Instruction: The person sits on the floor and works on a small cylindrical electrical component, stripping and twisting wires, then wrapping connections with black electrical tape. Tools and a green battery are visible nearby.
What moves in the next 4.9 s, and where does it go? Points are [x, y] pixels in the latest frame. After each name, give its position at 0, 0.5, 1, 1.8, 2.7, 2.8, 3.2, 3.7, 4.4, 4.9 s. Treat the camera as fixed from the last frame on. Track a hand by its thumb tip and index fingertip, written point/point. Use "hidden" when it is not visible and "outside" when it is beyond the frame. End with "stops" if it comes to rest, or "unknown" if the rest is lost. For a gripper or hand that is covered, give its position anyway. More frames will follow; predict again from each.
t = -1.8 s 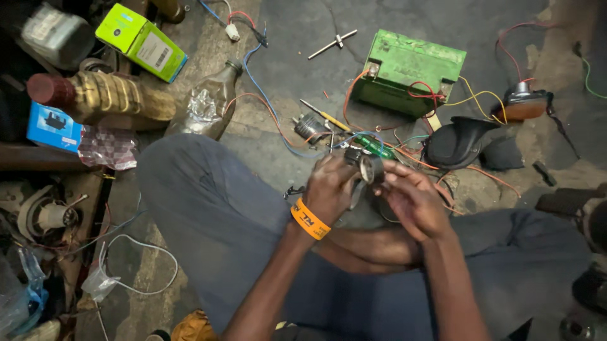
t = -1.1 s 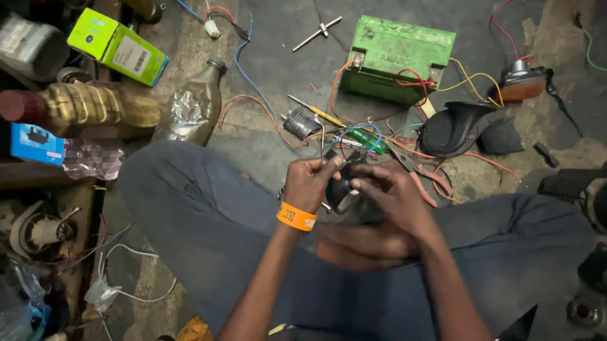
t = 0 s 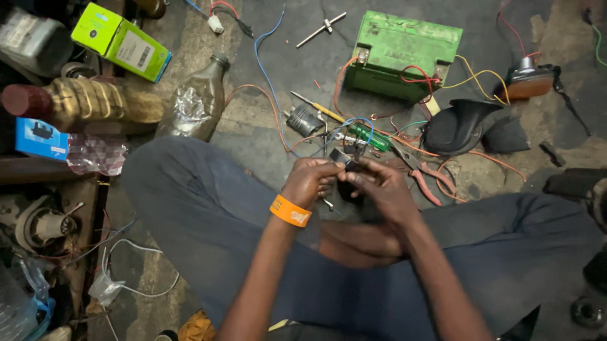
black electrical tape roll: [342, 159] [347, 159] [347, 159] [346, 159] [347, 165] [347, 164] [350, 153] [334, 155] [326, 140] [343, 159]
black indicator lamp with ribbed stalk and wires: [349, 189] [351, 202] [360, 199] [354, 199] [355, 200] [356, 200] [356, 187] [358, 197] [369, 182] [367, 187]
orange wire: [268, 99] [266, 100] [272, 96] [268, 132] [252, 117] [252, 117] [246, 120] [253, 118] stops
blue wire: [265, 76] [263, 76] [273, 66] [253, 95] [261, 140] [262, 140] [260, 147] [265, 148] [258, 154] [260, 141]
left hand: [341, 166]/[340, 178] [342, 171]/[337, 173] [363, 164]/[375, 147] [339, 174]/[343, 166] [327, 175]/[335, 159] [329, 174]/[334, 158] [332, 175]/[341, 164] [340, 172]/[334, 165] [324, 150]/[323, 162] [329, 153]/[326, 152]
right hand: [354, 179]/[352, 159] [352, 184]/[362, 169] [353, 183]/[359, 163] [349, 189]/[356, 182] [350, 188]/[345, 183] [351, 192]/[348, 184] [360, 157]/[352, 152] [335, 141]/[341, 147] [329, 169]/[337, 136] [342, 174]/[337, 170]

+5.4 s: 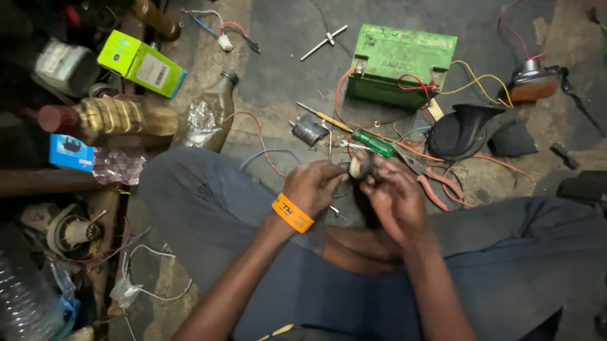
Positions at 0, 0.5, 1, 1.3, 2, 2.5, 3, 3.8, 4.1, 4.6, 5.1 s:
black electrical tape roll: [360, 167] [349, 166] [346, 176] [345, 180] [355, 188] [370, 165] [338, 153] [344, 182] [348, 189] [352, 162] [352, 163]
black indicator lamp with ribbed stalk and wires: [367, 206] [363, 209] [358, 212] [357, 207] [361, 209] [364, 210] [355, 209] [411, 200] [422, 175] [420, 167] [429, 165]
orange wire: [260, 133] [262, 137] [263, 132] [260, 137] [263, 147] [263, 146] [260, 157] [260, 171] [261, 170] [259, 176] [268, 173]
blue wire: [267, 152] [272, 156] [267, 159] [264, 164] [266, 178] [273, 172] [271, 178] [273, 185] [275, 183] [274, 189] [285, 189]
left hand: [343, 178]/[343, 171] [349, 179]/[343, 160] [344, 169]/[344, 159] [339, 167]/[340, 171] [340, 171]/[346, 169] [349, 179]/[355, 167] [340, 170]/[337, 159] [339, 172]/[340, 167] stops
right hand: [379, 175]/[371, 163] [349, 183]/[349, 166] [353, 183]/[352, 168] [351, 188]/[349, 172] [367, 180]/[367, 176] [368, 167]/[364, 161] [359, 174]/[355, 167] [343, 185]/[338, 183] [361, 190]/[352, 186] [355, 187]/[359, 159] [364, 189]/[372, 174]

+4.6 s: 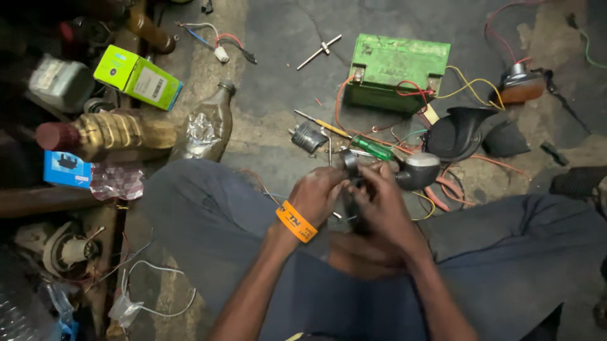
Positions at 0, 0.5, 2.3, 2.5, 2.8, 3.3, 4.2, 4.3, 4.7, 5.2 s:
black electrical tape roll: [351, 168] [351, 169] hidden hidden [470, 176] [509, 136] hidden hidden hidden [492, 165]
black indicator lamp with ribbed stalk and wires: [417, 171] [425, 170] [415, 159] [406, 144] [410, 144] [408, 157] [408, 155] [407, 158] [405, 152] [391, 149]
orange wire: [260, 184] [267, 180] hidden hidden hidden [274, 173] [264, 170] [264, 172] [266, 169] [256, 170]
blue wire: [275, 196] [284, 195] hidden hidden hidden hidden [280, 191] [281, 192] [284, 187] [267, 185]
left hand: [341, 182]/[343, 175] [344, 172]/[342, 170] [383, 161]/[372, 165] [379, 156]/[367, 159] [376, 164]/[367, 166] [369, 174]/[363, 165] [365, 168]/[371, 163] [365, 169]/[373, 163] [359, 158]/[352, 156] [326, 132]/[339, 143]
right hand: [354, 192]/[357, 164] [363, 194]/[370, 179] unknown

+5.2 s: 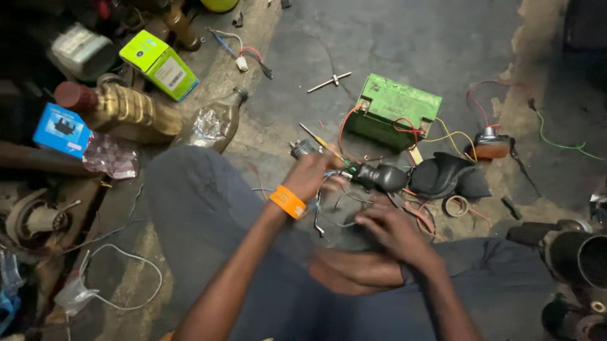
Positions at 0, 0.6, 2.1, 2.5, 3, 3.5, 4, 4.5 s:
pink-handled pliers: [419, 215] [419, 215] [419, 215] [419, 215] [419, 215] [411, 207] [510, 200] [361, 197]
orange wire: [257, 173] [290, 187] [314, 187] [304, 173] [288, 158] [274, 162] [266, 145] [273, 152]
left hand: [329, 151]/[337, 165] [358, 217]/[358, 206] [368, 213]/[367, 204] [362, 211]/[362, 208] [352, 198]/[350, 199] [350, 174]/[344, 169] [339, 155]/[343, 150] [350, 162]/[352, 156]
right hand: [365, 223]/[362, 214] [402, 204]/[397, 217] [381, 207]/[387, 204] [374, 215]/[372, 214] [412, 208]/[415, 204] [417, 221]/[427, 205] [513, 213]/[514, 216] [364, 212]/[357, 207]

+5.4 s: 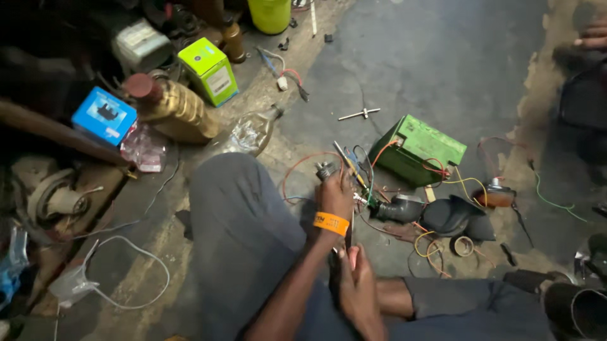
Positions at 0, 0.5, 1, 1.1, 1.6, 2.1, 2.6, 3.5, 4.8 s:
pink-handled pliers: [351, 244] [369, 252] [366, 252] [366, 252] [366, 252] [366, 252] [366, 252] [366, 252] [474, 265]
black indicator lamp with ribbed stalk and wires: [400, 208] [390, 216] [391, 210] [390, 211] [386, 217] [386, 217] [386, 217] [386, 202] [397, 205]
orange wire: [305, 158] [312, 159] [325, 166] [359, 182] [461, 200] [458, 254] [447, 241] [372, 249] [372, 249]
left hand: [341, 166]/[341, 175] [347, 177]/[361, 188] [354, 218]/[358, 193] [352, 231]/[360, 201] [353, 254]/[366, 239] [327, 192]/[328, 195] [348, 200]/[345, 200] [355, 183]/[357, 175] [369, 181]/[371, 176]
right hand: [343, 256]/[346, 248] [381, 272]/[375, 251] [375, 230]/[373, 219] [383, 223]/[382, 209] [513, 229]/[487, 214] [539, 263]/[525, 258] [480, 244]/[469, 246] [388, 256]/[390, 235] [480, 278]/[476, 248]

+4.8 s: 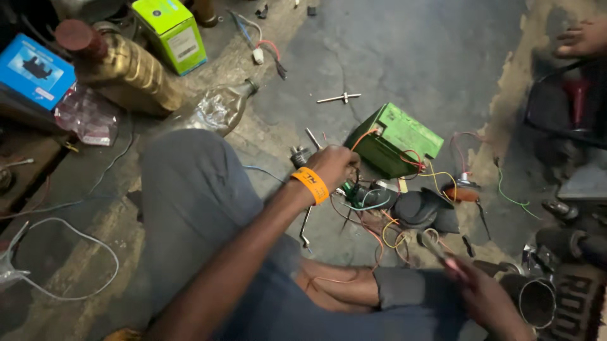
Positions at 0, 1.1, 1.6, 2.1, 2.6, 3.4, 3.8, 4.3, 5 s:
pink-handled pliers: [448, 260] [372, 204] [368, 204] [370, 229] [457, 232] [372, 229] [368, 224] [365, 224] [400, 236]
left hand: [352, 170]/[354, 165] [353, 175]/[354, 174] [354, 174]/[349, 177] [351, 191]/[359, 189] [353, 219]/[357, 209] [354, 212]/[353, 208] [353, 208]/[352, 205] [356, 205]/[359, 199] [348, 207]/[348, 201]
right hand: [450, 271]/[449, 242] [374, 219]/[380, 197] [374, 222]/[376, 196] [359, 239]/[358, 237] [452, 236]/[439, 241] [370, 243]/[374, 219] [365, 238]/[372, 208] [365, 234]/[372, 212] [393, 241]/[392, 235]

